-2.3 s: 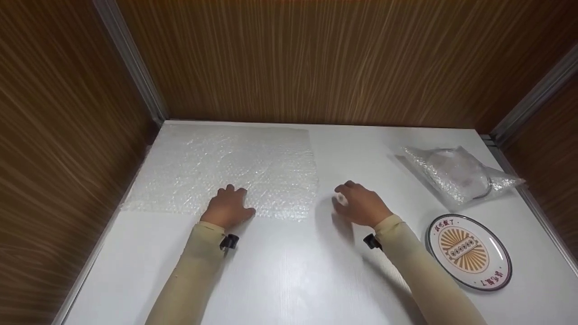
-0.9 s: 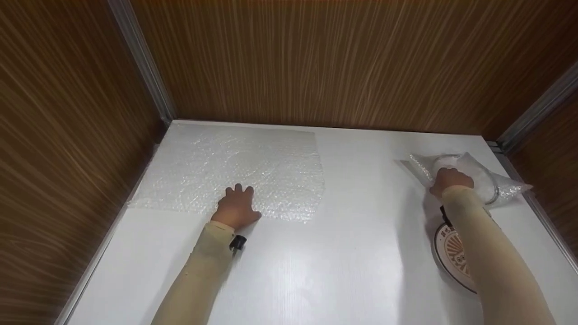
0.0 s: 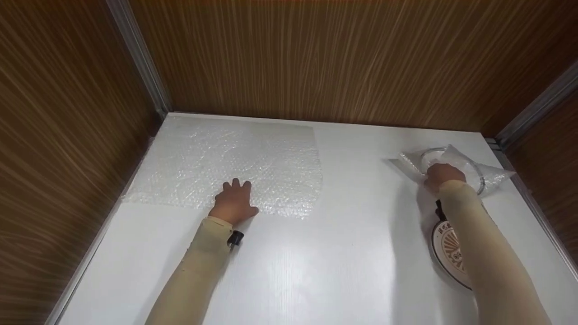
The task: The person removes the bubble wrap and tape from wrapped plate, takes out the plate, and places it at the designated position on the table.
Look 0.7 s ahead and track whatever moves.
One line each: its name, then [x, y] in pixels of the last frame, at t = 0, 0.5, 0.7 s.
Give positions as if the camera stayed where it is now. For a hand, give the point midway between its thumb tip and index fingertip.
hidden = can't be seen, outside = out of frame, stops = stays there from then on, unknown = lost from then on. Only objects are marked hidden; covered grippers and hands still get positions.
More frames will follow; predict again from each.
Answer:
bubble wrap sheet with tape: [452, 171] [390, 166] [380, 165]
dark-rimmed white plate with small colored circles: [452, 172] [392, 167] [383, 167]
right hand: [433, 176] [379, 179] [369, 182]

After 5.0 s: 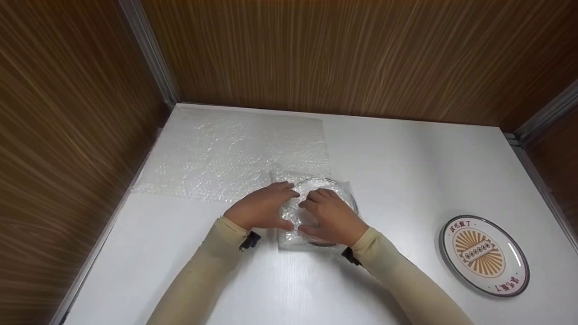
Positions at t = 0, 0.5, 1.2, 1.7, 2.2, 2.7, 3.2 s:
right hand: [305, 217] [304, 217] [308, 216] [311, 216] [313, 213] [322, 196] [333, 187]

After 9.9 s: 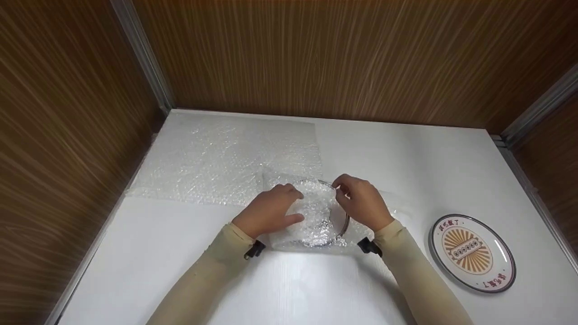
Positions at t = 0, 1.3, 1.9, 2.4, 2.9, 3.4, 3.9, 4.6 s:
bubble wrap sheet with tape: [323, 214] [320, 213] [320, 215] [320, 214] [318, 215] [317, 215] [317, 214] [309, 213]
left hand: [308, 206] [304, 207] [302, 207] [306, 209] [289, 210] [290, 209] [281, 209] [234, 211]
right hand: [340, 187] [325, 208] [320, 224] stops

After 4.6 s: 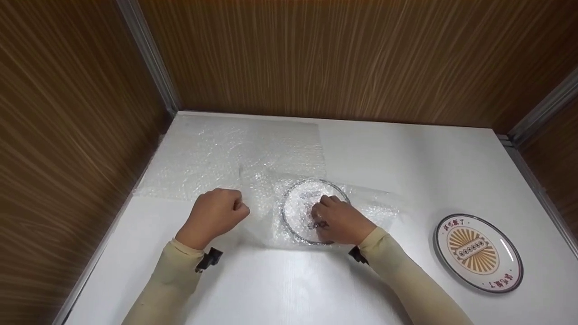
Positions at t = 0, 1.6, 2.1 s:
left hand: [238, 209] [212, 231] [217, 232]
right hand: [322, 222] [340, 214] [337, 215]

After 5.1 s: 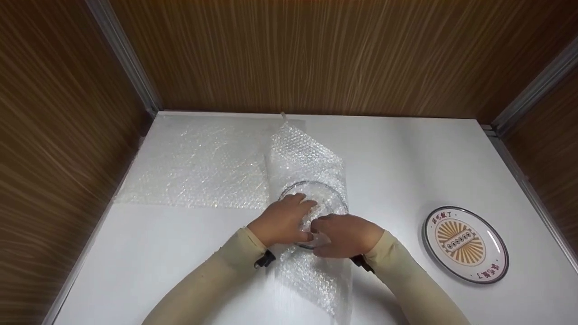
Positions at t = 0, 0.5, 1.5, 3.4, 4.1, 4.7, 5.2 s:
bubble wrap sheet with tape: [311, 218] [310, 219] [300, 219] [287, 216] stops
left hand: [320, 215] [307, 210] [248, 204] [204, 218] [201, 226] [229, 205] [283, 217]

